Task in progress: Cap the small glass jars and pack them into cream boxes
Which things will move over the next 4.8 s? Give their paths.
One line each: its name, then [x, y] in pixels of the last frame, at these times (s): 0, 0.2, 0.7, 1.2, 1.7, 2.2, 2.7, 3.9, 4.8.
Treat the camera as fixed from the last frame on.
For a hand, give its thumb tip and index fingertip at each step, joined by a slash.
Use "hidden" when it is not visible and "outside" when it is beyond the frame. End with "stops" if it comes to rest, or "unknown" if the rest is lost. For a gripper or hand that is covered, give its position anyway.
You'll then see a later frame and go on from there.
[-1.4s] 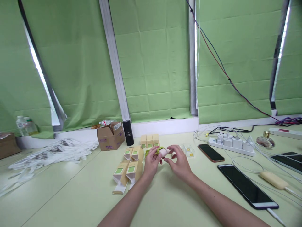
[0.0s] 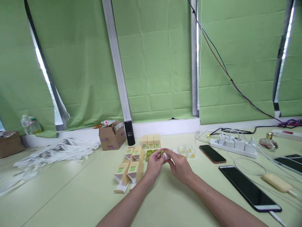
green jar cap: [162, 153] [162, 153] [162, 154] [161, 155] [161, 154] [166, 153] [164, 151] [155, 151] [157, 151]
left hand: [168, 155]/[166, 149] [167, 155]/[166, 149] [169, 156]/[167, 149] [168, 155]/[166, 149] [159, 150]/[161, 148] [160, 158]/[166, 150] [164, 154]/[162, 149] [158, 149]/[158, 148] [159, 150]/[160, 150]
right hand: [170, 159]/[163, 151] [169, 159]/[163, 151] [169, 159]/[162, 152] [169, 160]/[162, 151] [168, 158]/[168, 149] [169, 151]/[168, 150] [173, 149]/[170, 155] [175, 160]/[175, 159] [169, 163]/[168, 150]

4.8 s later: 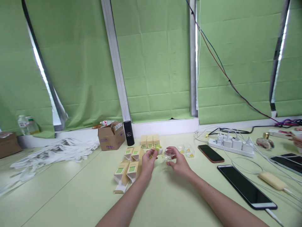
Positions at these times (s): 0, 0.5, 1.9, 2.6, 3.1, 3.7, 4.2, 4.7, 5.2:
green jar cap: [157, 151] [162, 151] [164, 154] [166, 152] [170, 150] [164, 157] [163, 160] [163, 163] [163, 163]
small clear glass jar: [167, 156] [167, 155] [167, 156] [167, 156] [170, 152] [166, 157] [163, 165] [163, 169] [163, 169]
left hand: [158, 150]/[159, 150] [162, 153]/[162, 152] [162, 155]/[161, 150] [165, 158]/[163, 151] [161, 154]/[161, 151] [168, 163]/[164, 151] [163, 167]/[164, 157] [159, 167]/[162, 155] [142, 165]/[140, 164]
right hand: [168, 163]/[167, 150] [165, 160]/[169, 149] [166, 159]/[169, 148] [168, 155]/[168, 149] [174, 149]/[172, 149] [167, 161]/[170, 148] [173, 156]/[174, 147] [174, 156]/[174, 147] [173, 153]/[174, 146]

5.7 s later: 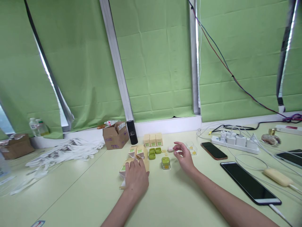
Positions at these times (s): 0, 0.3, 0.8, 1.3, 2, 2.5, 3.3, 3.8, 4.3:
cream box with green label: [143, 164] [145, 160] [168, 142] [168, 145] [161, 155] [156, 150] [161, 148] [164, 148] [164, 149]
left hand: [145, 171]/[141, 163] [144, 166]/[142, 159] [164, 154]/[166, 146] [160, 153]/[157, 144] [158, 158]/[157, 155] [160, 155]/[155, 145] [158, 148]/[154, 146] [159, 150]/[156, 146] [163, 154]/[162, 147]
right hand: [174, 151]/[174, 144] [174, 150]/[174, 144] [169, 148]/[169, 144] [170, 152]/[172, 142] [170, 163]/[165, 162] [174, 157]/[173, 144] [173, 157]/[168, 146] [172, 156]/[168, 146] [170, 155]/[167, 146]

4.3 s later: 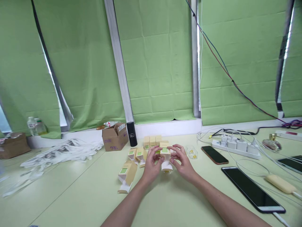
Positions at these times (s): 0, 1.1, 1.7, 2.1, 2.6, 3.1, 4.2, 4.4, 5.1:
cream box with green label: [165, 152] [168, 152] [167, 153] [165, 152] [164, 152] [165, 152] [165, 146] [164, 145] [157, 148]
left hand: [164, 157]/[163, 150] [167, 163]/[165, 148] [166, 161]/[163, 148] [164, 159]/[161, 149] [163, 158]/[161, 151] [164, 158]/[161, 151] [163, 156]/[162, 147] [162, 155]/[160, 146] [160, 152]/[154, 147]
right hand: [170, 158]/[168, 149] [172, 154]/[171, 147] [171, 157]/[170, 148] [171, 159]/[169, 150] [169, 162]/[168, 151] [169, 160]/[168, 151] [169, 158]/[168, 148] [169, 160]/[168, 147] [169, 168]/[163, 155]

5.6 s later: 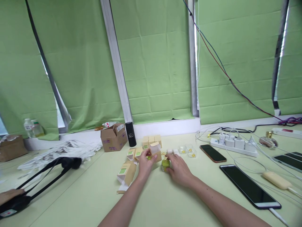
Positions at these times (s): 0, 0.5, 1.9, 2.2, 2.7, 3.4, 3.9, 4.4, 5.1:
green jar cap: [165, 163] [173, 160] [168, 149] [168, 150] [170, 151] [166, 159] [165, 163] stops
small clear glass jar: [165, 168] [173, 164] [167, 153] [167, 154] [169, 155] [166, 163] hidden hidden hidden
cream box with green label: [155, 152] [163, 164] [167, 168] stops
left hand: [156, 155]/[152, 150] [162, 167]/[159, 154] [162, 157]/[162, 151] [161, 158]/[161, 151] [156, 165]/[162, 151] [156, 166]/[161, 151] [157, 165]/[161, 151] [157, 165]/[161, 151] [162, 159]/[161, 151]
right hand: [169, 169]/[166, 158] [177, 165]/[173, 155] [170, 154]/[171, 148] [170, 155]/[170, 149] [172, 156]/[171, 150] [171, 166]/[167, 160] [168, 160]/[166, 163] [168, 159]/[167, 166] [176, 152]/[174, 151]

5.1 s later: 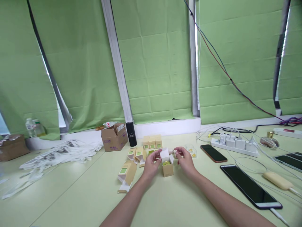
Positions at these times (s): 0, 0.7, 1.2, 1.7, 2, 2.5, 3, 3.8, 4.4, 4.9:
left hand: [162, 159]/[162, 151] [164, 160]/[161, 153] [164, 160]/[161, 153] [164, 160]/[160, 153] [163, 160]/[161, 155] [164, 159]/[163, 159] [160, 158]/[160, 157] [162, 164]/[164, 165] [162, 164]/[164, 167] [161, 163]/[165, 163]
right hand: [176, 151]/[174, 151] [173, 154]/[173, 152] [169, 158]/[170, 154] [168, 159]/[169, 155] [168, 159]/[169, 155] [170, 157]/[169, 155] [170, 159]/[169, 159] [172, 162]/[170, 164] [172, 165]/[171, 167] [173, 166]/[170, 164]

